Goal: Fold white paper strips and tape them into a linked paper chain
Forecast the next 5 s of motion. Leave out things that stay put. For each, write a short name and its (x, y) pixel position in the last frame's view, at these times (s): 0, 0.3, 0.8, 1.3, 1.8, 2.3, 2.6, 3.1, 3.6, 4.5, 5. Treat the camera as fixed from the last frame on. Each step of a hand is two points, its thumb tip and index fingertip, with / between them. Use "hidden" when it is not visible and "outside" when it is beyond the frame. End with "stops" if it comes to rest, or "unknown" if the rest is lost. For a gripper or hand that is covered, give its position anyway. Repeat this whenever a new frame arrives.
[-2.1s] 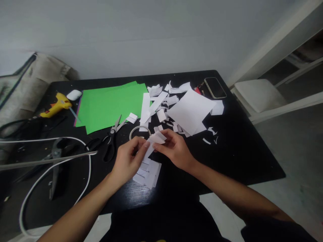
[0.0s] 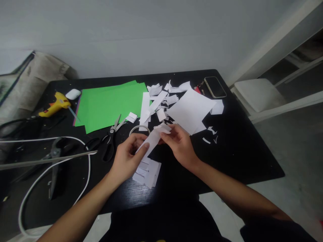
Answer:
folded white paper strip: (153, 139) (152, 140) (151, 140) (151, 139) (151, 141) (151, 142) (152, 143) (150, 144) (147, 143) (149, 138) (149, 138)
left hand: (149, 143)/(148, 140) (148, 144)/(149, 143) (147, 146)/(148, 145) (147, 146)/(148, 146) (148, 147)/(149, 146) (148, 147)/(150, 146) (147, 147)/(148, 145) (146, 145)/(147, 144) (143, 146)/(144, 143) (147, 143)/(143, 137) (145, 141)/(142, 140)
right hand: (159, 133)/(163, 131) (157, 136)/(163, 132) (156, 139)/(157, 136) (156, 138)/(154, 134) (154, 144)/(163, 142) (151, 152)/(161, 144) (150, 156)/(162, 147) (155, 147)/(159, 137) (157, 146)/(156, 143) (158, 139)/(155, 129) (153, 146)/(154, 129)

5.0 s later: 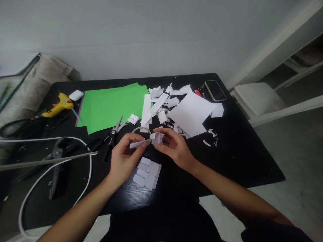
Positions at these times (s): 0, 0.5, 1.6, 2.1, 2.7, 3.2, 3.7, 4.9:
left hand: (146, 143)/(144, 141) (141, 138)/(137, 136) (150, 141)/(147, 155) (151, 142)/(147, 155) (150, 141)/(145, 153) (151, 142)/(146, 153) (148, 141)/(149, 141) (148, 148)/(140, 141)
right hand: (154, 147)/(155, 131) (157, 140)/(159, 134) (158, 140)/(163, 134) (157, 141)/(162, 136) (154, 148)/(159, 136) (154, 146)/(157, 139) (157, 142)/(159, 136) (158, 143)/(155, 143)

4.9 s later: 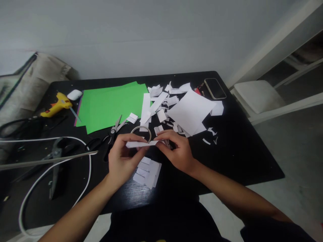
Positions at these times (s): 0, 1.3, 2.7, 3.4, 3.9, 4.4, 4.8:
left hand: (148, 147)/(139, 140) (148, 146)/(149, 144) (149, 145)/(152, 144) (149, 145)/(145, 142) (149, 143)/(140, 140) (149, 146)/(148, 143) (150, 147)/(148, 142)
right hand: (157, 142)/(155, 141) (155, 144)/(155, 142) (156, 145)/(153, 144) (156, 140)/(159, 135) (157, 141)/(156, 138) (156, 145)/(154, 142) (155, 144)/(154, 143)

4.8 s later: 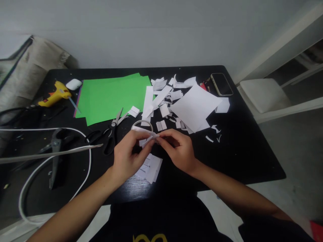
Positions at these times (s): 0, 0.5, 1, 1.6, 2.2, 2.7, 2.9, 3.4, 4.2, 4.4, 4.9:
folded white paper strip: (149, 137) (150, 137) (149, 138) (150, 131) (155, 128) (155, 128) (155, 128) (153, 145) (152, 137) stops
left hand: (152, 142)/(151, 137) (150, 144)/(150, 133) (150, 143)/(151, 140) (152, 139)/(149, 134) (151, 138)/(143, 135) (153, 139)/(145, 133) (152, 138)/(146, 133) (149, 140)/(150, 142) (151, 142)/(149, 133) (150, 140)/(149, 132) (147, 137)/(149, 135)
right hand: (157, 139)/(157, 138) (158, 139)/(160, 136) (157, 142)/(154, 140) (158, 143)/(151, 140) (153, 141)/(164, 136) (153, 141)/(163, 133) (153, 141)/(163, 134) (157, 142)/(156, 137) (160, 135)/(162, 127) (160, 133)/(161, 124) (160, 135)/(158, 127)

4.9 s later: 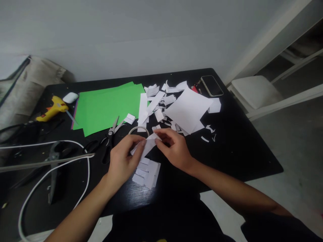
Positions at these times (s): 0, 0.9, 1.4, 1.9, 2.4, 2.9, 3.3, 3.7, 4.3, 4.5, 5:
folded white paper strip: (149, 143) (149, 146) (149, 148) (149, 149) (148, 150) (147, 151) (147, 152) (144, 145) (139, 145) (138, 144) (138, 147)
left hand: (143, 143)/(145, 141) (146, 145)/(149, 143) (146, 146)/(151, 144) (148, 146)/(148, 146) (146, 144)/(145, 146) (146, 144)/(146, 144) (147, 143)/(145, 142) (144, 149)/(141, 132) (146, 143)/(145, 140) stops
right hand: (156, 140)/(153, 132) (153, 144)/(150, 139) (153, 143)/(149, 139) (153, 143)/(148, 139) (153, 144)/(147, 140) (153, 144)/(147, 142) (152, 143)/(148, 142) (152, 141)/(151, 136) (150, 149)/(151, 140) stops

